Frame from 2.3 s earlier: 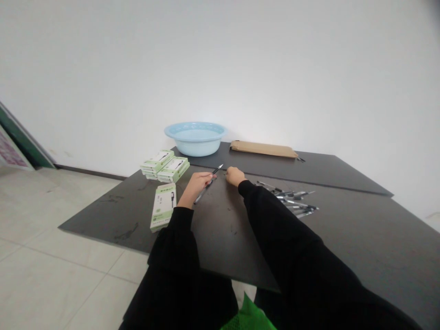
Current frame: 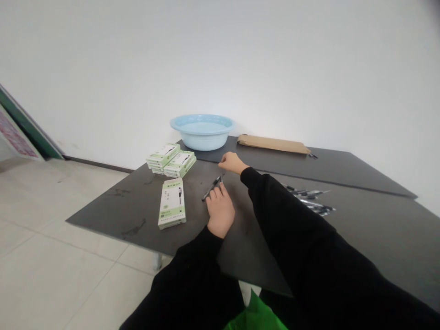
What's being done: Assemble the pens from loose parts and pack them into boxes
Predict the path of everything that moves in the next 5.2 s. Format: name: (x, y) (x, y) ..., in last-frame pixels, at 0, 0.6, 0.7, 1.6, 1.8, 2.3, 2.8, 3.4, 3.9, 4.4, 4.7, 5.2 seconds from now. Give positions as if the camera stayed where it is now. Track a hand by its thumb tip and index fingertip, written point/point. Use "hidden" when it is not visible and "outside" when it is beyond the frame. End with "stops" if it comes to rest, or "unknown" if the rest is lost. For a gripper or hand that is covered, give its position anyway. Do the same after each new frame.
clear gel pen with black grip: (217, 184) (234, 192) stops
clear gel pen with black grip: hidden hidden hidden hidden (276, 183) (271, 180) (268, 180) (268, 182) (276, 183) (287, 186) (288, 195) (287, 195)
thin ink refill: hidden hidden hidden hidden hidden hidden hidden hidden (289, 185) (313, 181) (337, 180) (336, 180)
clear pen barrel with black grip: hidden hidden hidden hidden hidden hidden hidden (286, 180) (294, 175) stops
left hand: (225, 198)/(221, 184) (269, 200)/(271, 201) (276, 196)/(278, 198) (282, 195)/(281, 195) (274, 188)/(273, 189) (269, 187)/(269, 186) (267, 185)/(267, 187) (269, 185)/(269, 189) (285, 186)/(281, 195) (296, 189)/(289, 198) (297, 193)/(296, 204) (297, 193)/(296, 204)

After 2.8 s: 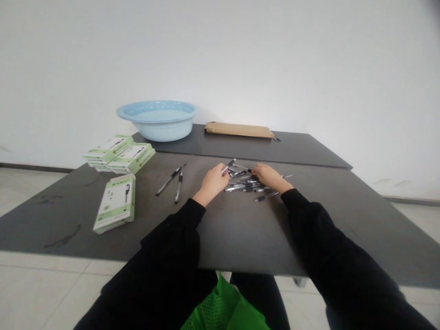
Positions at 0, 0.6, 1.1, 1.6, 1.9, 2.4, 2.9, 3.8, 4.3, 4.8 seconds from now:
clear gel pen with black grip: (227, 168) (227, 170) (232, 170) (239, 171) (241, 180) (240, 181) (240, 182) (232, 182) stops
thin ink refill: hidden hidden (245, 171) (261, 164) (279, 161) (277, 162) (277, 163) (252, 178) hidden hidden
left hand: (225, 173)/(227, 174) (228, 173)/(229, 177) (239, 172)/(237, 181) (246, 174)/(243, 184) (247, 178)/(250, 188) (247, 177)/(249, 188) (247, 179)/(247, 191) (238, 180)/(232, 191) (238, 181)/(233, 192) (241, 184)/(236, 191)
right hand: (255, 173)/(252, 175) (256, 174)/(254, 175) (250, 173)/(246, 174) (261, 157)/(257, 167) (286, 148)/(281, 161) (285, 149)/(280, 162) (279, 152)/(276, 164) (257, 178)/(255, 176) (255, 179)/(250, 177) (249, 183)/(246, 183)

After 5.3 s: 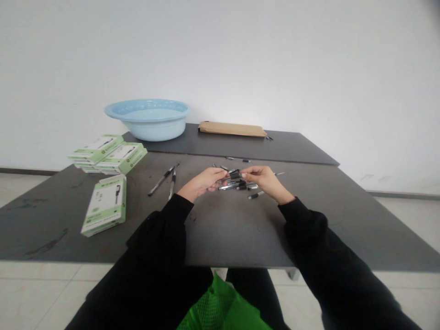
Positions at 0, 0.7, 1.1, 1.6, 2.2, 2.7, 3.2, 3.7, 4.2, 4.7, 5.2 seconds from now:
clear gel pen with black grip: (225, 179) (225, 179) (225, 178) (227, 175) (225, 169) (217, 162) (217, 162) (212, 157) (197, 155) (187, 149) (188, 151)
left hand: (231, 173)/(230, 178) (233, 173)/(229, 181) (232, 172)/(229, 178) (231, 174)/(231, 180) (224, 171)/(227, 175) (218, 164)/(221, 167) (219, 164)/(221, 167) (213, 159)/(217, 161) (196, 156)/(201, 159) (186, 150)/(193, 153) (187, 151)/(193, 155)
right hand: (242, 176)/(240, 174) (241, 173)/(241, 175) (243, 170)/(244, 173) (241, 167)/(242, 173) (254, 187)/(252, 189) (283, 169)/(274, 168) (273, 175)/(269, 174) (264, 175)/(258, 172) (249, 165)/(242, 166) (241, 170)/(239, 170) (241, 171)/(238, 172)

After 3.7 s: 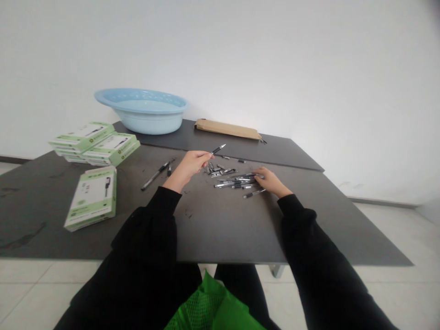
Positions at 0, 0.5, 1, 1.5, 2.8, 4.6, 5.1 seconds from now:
clear gel pen with black grip: (210, 155) (195, 152) (186, 145) (186, 147) (187, 146) (193, 153) (209, 166)
clear pen cap with black clip: hidden hidden hidden hidden (224, 167) hidden (232, 162)
left hand: (211, 157)/(215, 160) (195, 152)/(198, 156) (185, 146)/(191, 150) (186, 147)/(192, 152) (188, 151)/(189, 155) (198, 157)/(192, 164) (220, 169)/(221, 174)
right hand: (258, 176)/(252, 173) (245, 165)/(238, 166) (236, 170)/(234, 170) (236, 171)/(233, 172) (228, 169)/(227, 170) unknown

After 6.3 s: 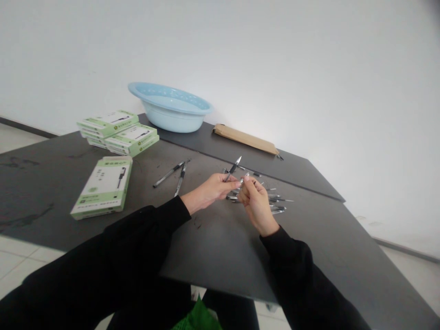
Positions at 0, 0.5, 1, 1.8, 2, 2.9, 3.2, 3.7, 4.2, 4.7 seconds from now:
clear gel pen with black grip: (230, 172) (222, 181) (227, 181) (235, 186) (235, 186) (237, 187) (235, 183) stops
clear pen cap with black clip: (247, 177) (255, 180) (264, 180) (267, 180) (268, 180) (263, 187) (260, 180) (263, 178) (265, 175) hidden
left hand: (244, 185)/(238, 187) (219, 187)/(215, 191) (230, 183)/(223, 191) (240, 186)/(233, 199) (240, 186)/(233, 200) (243, 187)/(234, 198) (238, 183)/(235, 195) (237, 181)/(230, 195) (241, 184)/(235, 194) (240, 180)/(238, 191)
right hand: (247, 177)/(246, 184) (248, 180)/(251, 186) (256, 179)/(258, 185) (259, 178)/(254, 177) (259, 178)/(254, 178) (251, 182)/(245, 181) (260, 184)/(251, 178) (263, 178)/(262, 177) (266, 177)/(265, 176) (274, 174)/(271, 171)

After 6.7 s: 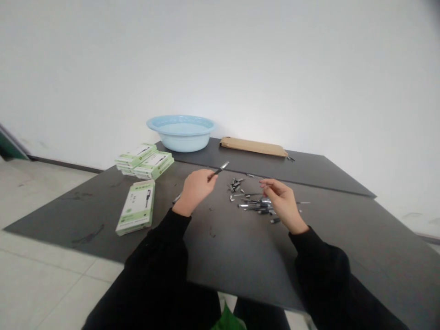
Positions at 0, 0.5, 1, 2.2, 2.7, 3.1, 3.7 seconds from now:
clear gel pen with black grip: (214, 174) (181, 182) (186, 186) stops
clear pen barrel with black grip: hidden hidden hidden hidden (250, 202) (243, 196) (227, 180)
left hand: (215, 177)/(212, 183) (183, 185)/(179, 184) (204, 188)/(192, 180) (223, 193)/(224, 198) (248, 201)/(248, 198) (243, 196)/(243, 201) (234, 185)/(231, 188)
right hand: (263, 187)/(259, 184) (245, 214)/(235, 217) (251, 190)/(244, 189) (270, 195)/(264, 194) (262, 203)/(258, 204) (260, 190)/(253, 184) (261, 188)/(258, 189)

